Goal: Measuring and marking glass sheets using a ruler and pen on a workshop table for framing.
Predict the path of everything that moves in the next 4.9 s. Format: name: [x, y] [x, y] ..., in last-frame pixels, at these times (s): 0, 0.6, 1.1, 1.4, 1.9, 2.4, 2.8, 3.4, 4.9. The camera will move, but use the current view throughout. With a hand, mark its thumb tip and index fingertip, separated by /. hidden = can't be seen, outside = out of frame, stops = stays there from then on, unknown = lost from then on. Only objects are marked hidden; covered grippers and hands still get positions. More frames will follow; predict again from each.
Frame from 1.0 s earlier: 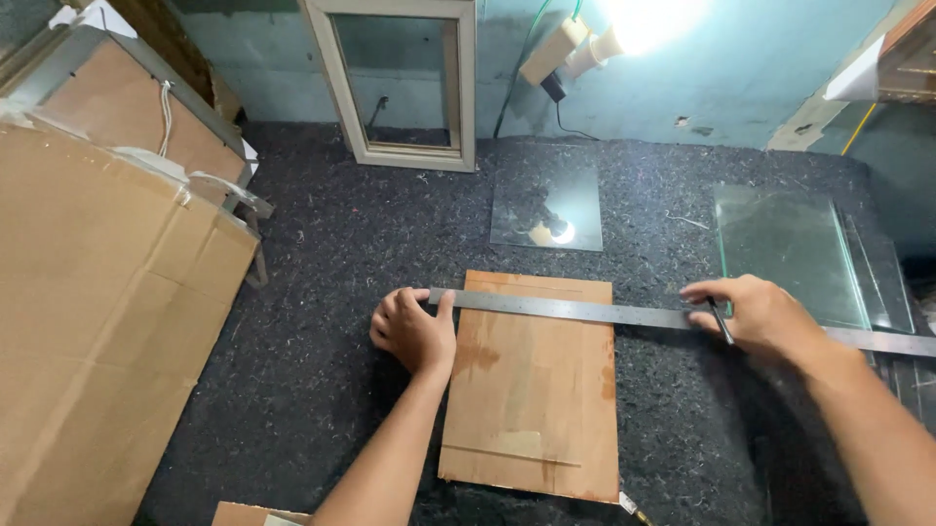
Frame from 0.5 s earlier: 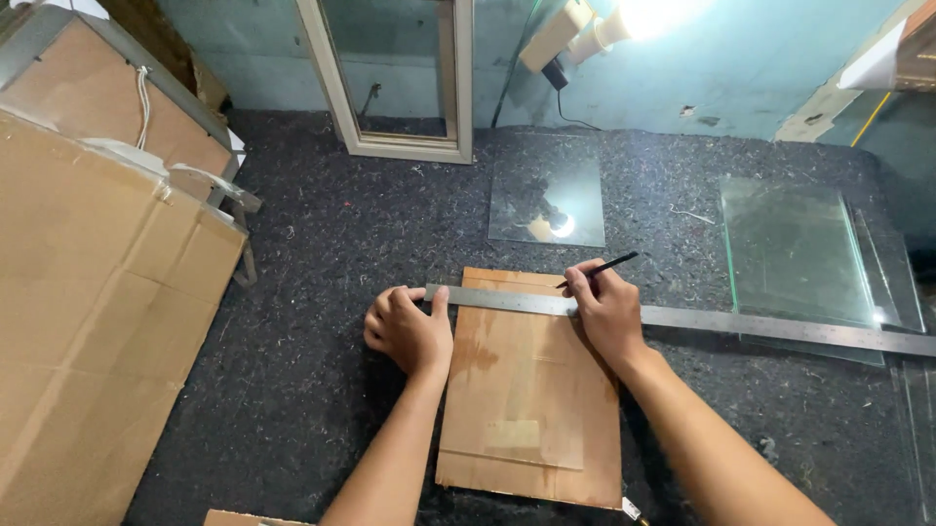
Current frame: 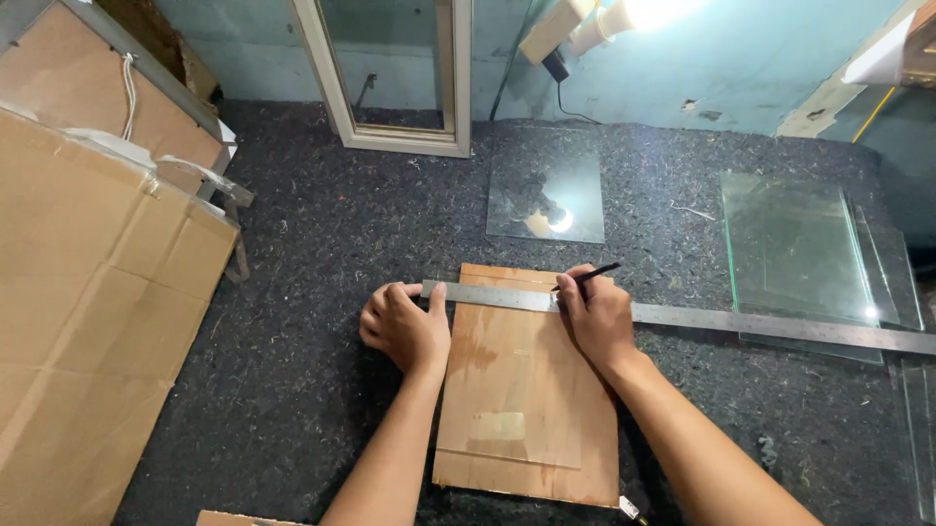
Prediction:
long steel ruler: [680, 317] [683, 318] [687, 318] [700, 325] [769, 417] outside outside outside outside
black pen: [586, 276] [586, 275] [592, 278] [671, 321] [724, 366] outside outside outside outside
cream frame moulding strip with gold edge: hidden hidden hidden hidden outside outside outside outside [505, 448]
clear glass sheet: [513, 367] [513, 367] [513, 367] [513, 367] [478, 382] [482, 349] stops
left hand: [441, 292]/[416, 297] [440, 293]/[416, 296] [441, 291]/[417, 295] [438, 294]/[412, 288] [654, 487]/[646, 442] outside outside outside outside/[478, 493]
right hand: [560, 277]/[561, 283] [562, 273]/[563, 281] [566, 274]/[560, 280] [656, 324]/[655, 299] [717, 398]/[690, 369] outside outside outside outside/[595, 524]

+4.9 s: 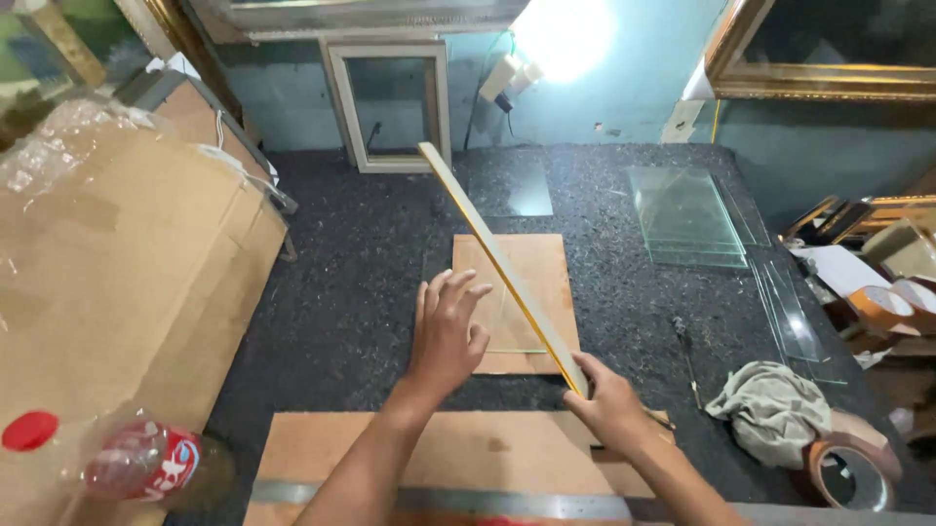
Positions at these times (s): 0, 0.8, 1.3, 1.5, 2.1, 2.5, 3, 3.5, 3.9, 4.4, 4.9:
left hand: [468, 328]/[489, 291] [513, 289]/[512, 256] [511, 292]/[509, 255] [510, 293]/[508, 257] [514, 292]/[508, 250] [512, 293]/[509, 251] [512, 296]/[509, 254] [511, 298]/[508, 255] [512, 298]/[508, 256] [512, 299]/[507, 256] [511, 327]/[507, 252]
right hand: [569, 394]/[570, 356] [502, 366]/[525, 327] [503, 370]/[523, 330] [503, 369]/[517, 328] [503, 367]/[515, 341] [502, 370]/[512, 345] [501, 370]/[512, 349] [502, 370]/[513, 357] stops

